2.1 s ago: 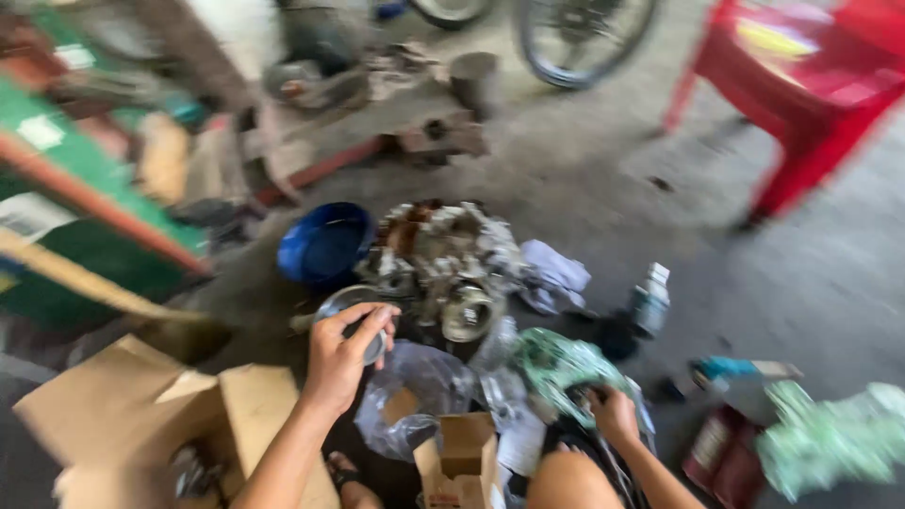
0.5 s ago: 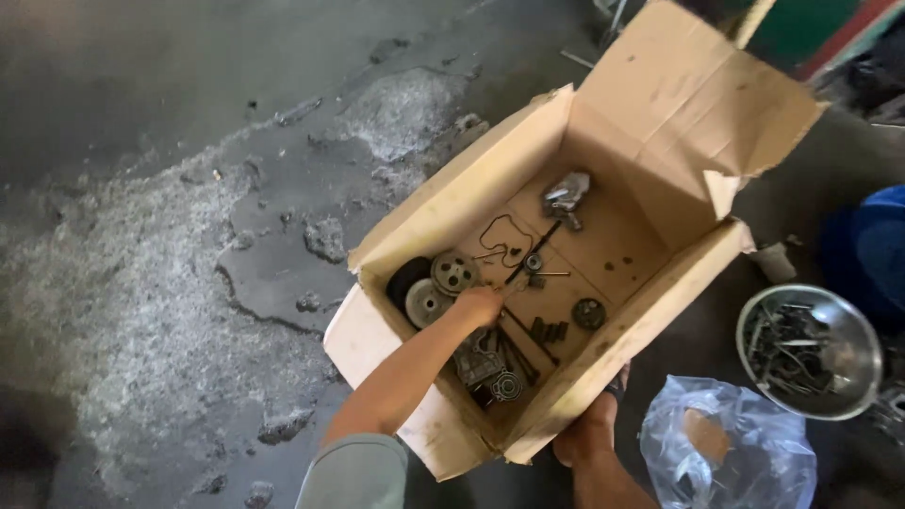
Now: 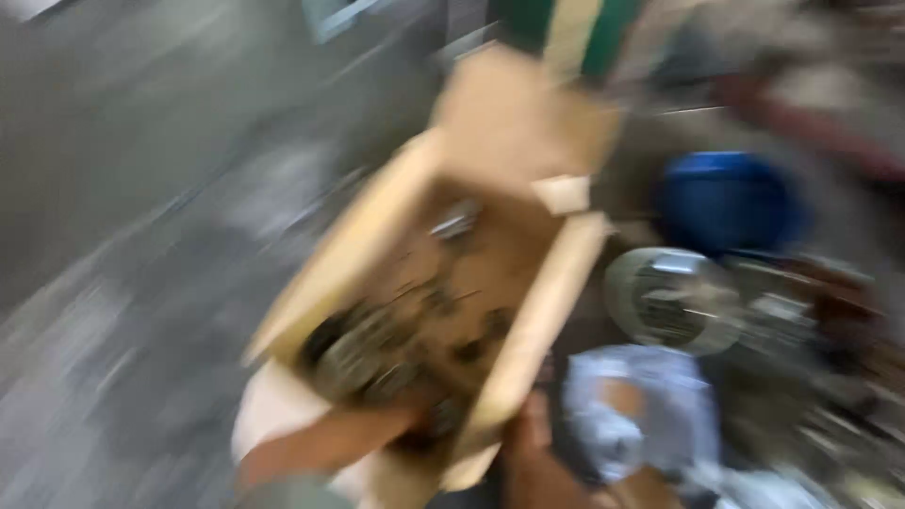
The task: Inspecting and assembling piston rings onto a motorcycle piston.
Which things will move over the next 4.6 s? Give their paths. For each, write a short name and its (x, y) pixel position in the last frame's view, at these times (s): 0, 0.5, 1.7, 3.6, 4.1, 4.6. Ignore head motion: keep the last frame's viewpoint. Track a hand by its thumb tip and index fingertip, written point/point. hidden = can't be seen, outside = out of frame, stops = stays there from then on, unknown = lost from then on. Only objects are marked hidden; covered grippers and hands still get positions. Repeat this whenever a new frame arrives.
silver motorcycle piston: hidden hidden (826, 140) hidden hidden (300, 434)
pleated oil filter: hidden hidden outside (378, 374) hidden hidden
right hand: (813, 428)/(794, 438) (668, 464)/(657, 470) (630, 474)/(632, 479) unknown

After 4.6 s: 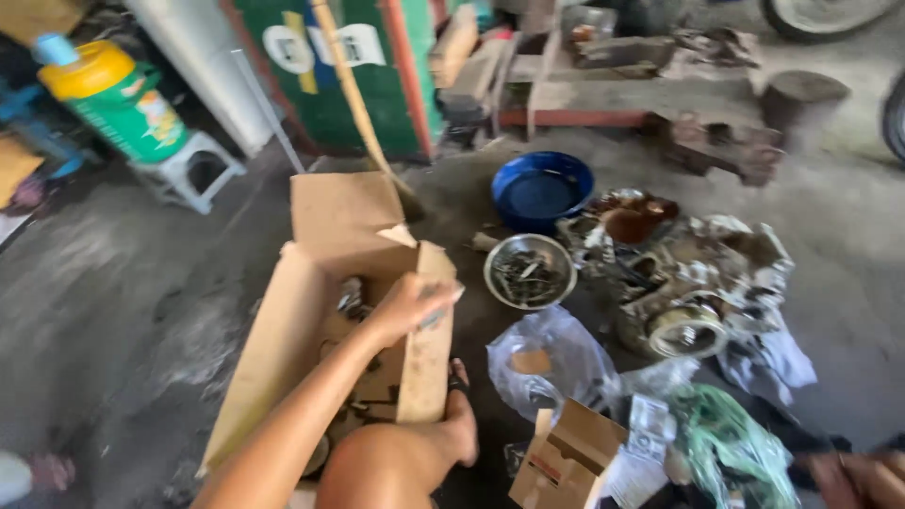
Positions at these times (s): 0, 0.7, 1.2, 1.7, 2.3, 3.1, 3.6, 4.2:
silver motorcycle piston: (433, 314) (643, 358) (660, 357) (663, 369) (644, 359) (649, 343) (668, 343) (672, 335)
thin piston ring: hidden hidden hidden (686, 341) (657, 333) (665, 333) (680, 327) (676, 329)
left hand: (454, 300)/(455, 304) (626, 384)/(666, 334) (654, 390)/(668, 335) (643, 403)/(684, 358) (630, 389)/(664, 353) (647, 388)/(645, 290) (660, 388)/(672, 339) (675, 387)/(658, 343)
right hand: (818, 451)/(825, 458) (726, 361)/(719, 350) (711, 378)/(729, 377) (694, 391)/(702, 388) (678, 375)/(675, 357) (690, 384)/(680, 363) (690, 380)/(691, 362) (679, 377)/(690, 343)

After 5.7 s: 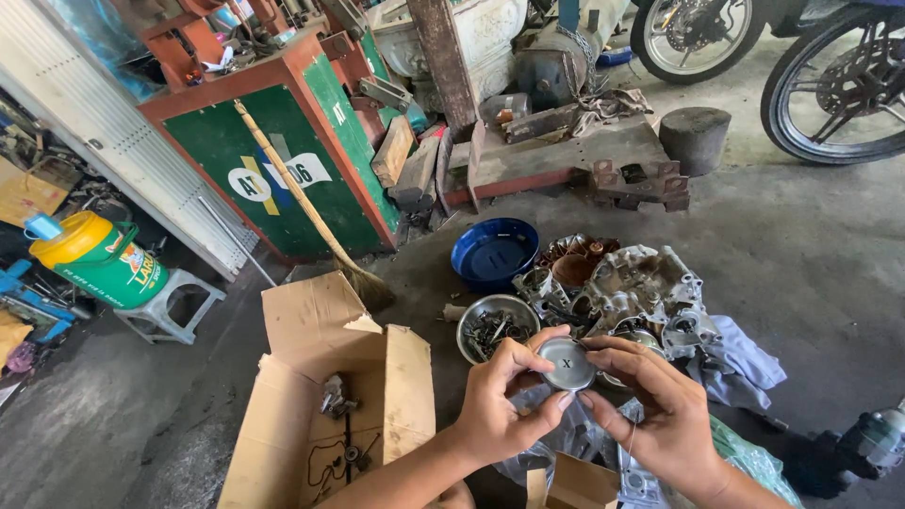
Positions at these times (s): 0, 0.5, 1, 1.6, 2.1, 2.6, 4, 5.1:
silver motorcycle piston: (566, 365) (568, 361) (575, 364) (580, 347) (579, 342) (581, 340) (596, 359) (537, 359)
left hand: (562, 406)/(540, 372) (563, 404)/(542, 371) (569, 400)/(552, 378) (574, 377)/(556, 351) (575, 364)/(559, 342) (578, 371)/(561, 347) (571, 371)/(564, 340) (526, 323)/(552, 331)
right hand: (584, 404)/(591, 362) (587, 403)/(592, 340) (590, 406)/(596, 340) (594, 384)/(598, 326) (597, 376)/(599, 324) (597, 376)/(598, 321) (618, 376)/(598, 325) (615, 363)/(610, 348)

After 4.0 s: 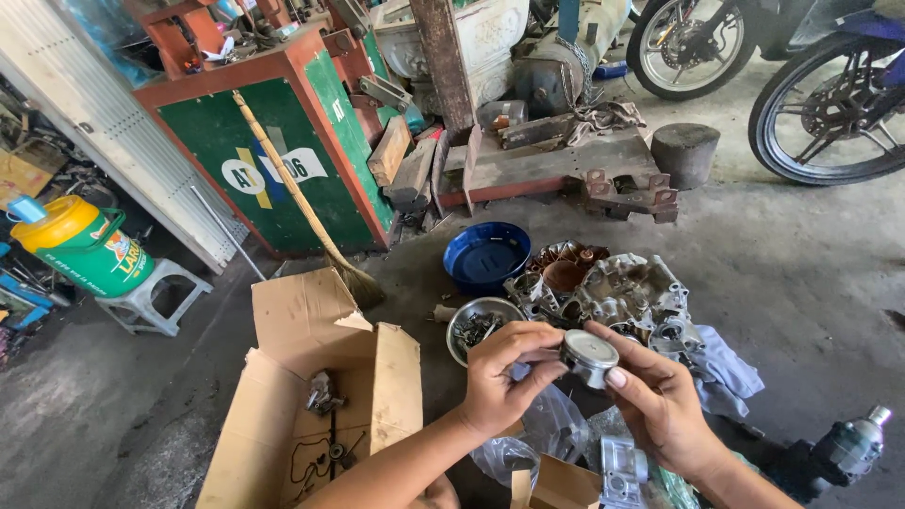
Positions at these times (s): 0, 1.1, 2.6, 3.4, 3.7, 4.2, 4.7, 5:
silver motorcycle piston: (588, 358) (530, 358) (531, 376) (544, 385) (549, 386) (569, 368) (565, 356) (573, 360)
thin piston ring: hidden (608, 366) (584, 354) (584, 362) (594, 358) (610, 351) (604, 364) (593, 367)
left hand: (565, 368)/(559, 338) (521, 322)/(546, 331) (573, 373)/(573, 369) (569, 360)/(573, 359) (558, 346)/(578, 355) (567, 373)/(578, 341) (577, 389)/(567, 319) (583, 399)/(577, 325)
right hand: (609, 375)/(591, 326) (605, 363)/(601, 349) (609, 364)/(586, 366) (582, 397)/(583, 359) (599, 378)/(589, 356) (627, 352)/(622, 335) (613, 392)/(599, 373) (609, 401)/(601, 381)

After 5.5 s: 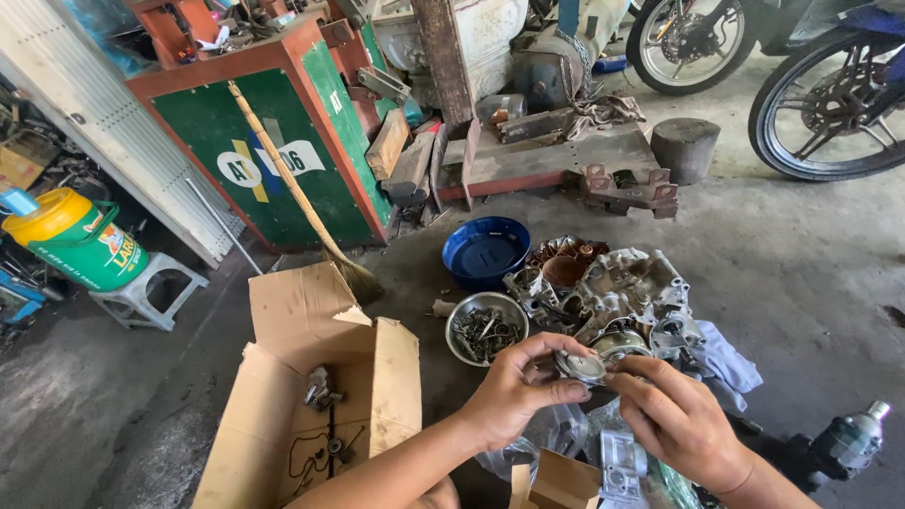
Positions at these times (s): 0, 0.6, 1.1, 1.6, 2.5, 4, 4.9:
left hand: (579, 397)/(583, 354) (582, 403)/(577, 358) (586, 409)/(571, 375) (591, 409)/(573, 379) (590, 406)/(578, 379) (579, 379)/(565, 355) (573, 417)/(587, 355)
right hand: (621, 401)/(612, 379) (616, 402)/(603, 384) (608, 401)/(605, 388) (605, 401)/(608, 384) (603, 408)/(611, 384) (575, 400)/(592, 321) (598, 413)/(591, 364)

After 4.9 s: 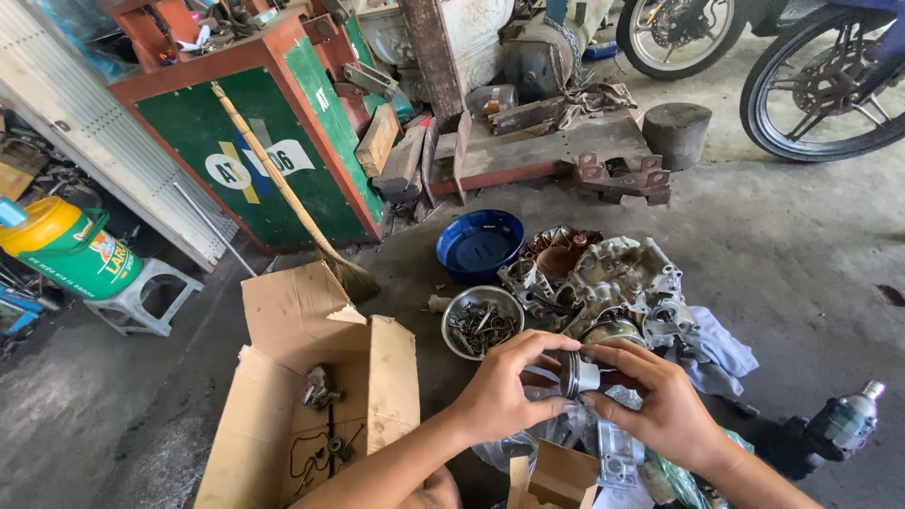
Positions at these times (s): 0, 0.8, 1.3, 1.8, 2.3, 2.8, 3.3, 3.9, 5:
left hand: (564, 410)/(577, 347) (560, 385)/(562, 349) (563, 401)/(569, 338) (566, 403)/(583, 349) (568, 406)/(571, 330) (568, 405)/(554, 313) (564, 404)/(552, 313) (565, 395)/(563, 344) (567, 403)/(565, 343)
right hand: (590, 404)/(583, 355) (587, 404)/(579, 339) (608, 375)/(586, 334) (603, 363)/(580, 368) (595, 382)/(579, 353) (587, 401)/(581, 345) (588, 405)/(590, 351) (590, 401)/(583, 358) (585, 409)/(582, 355)

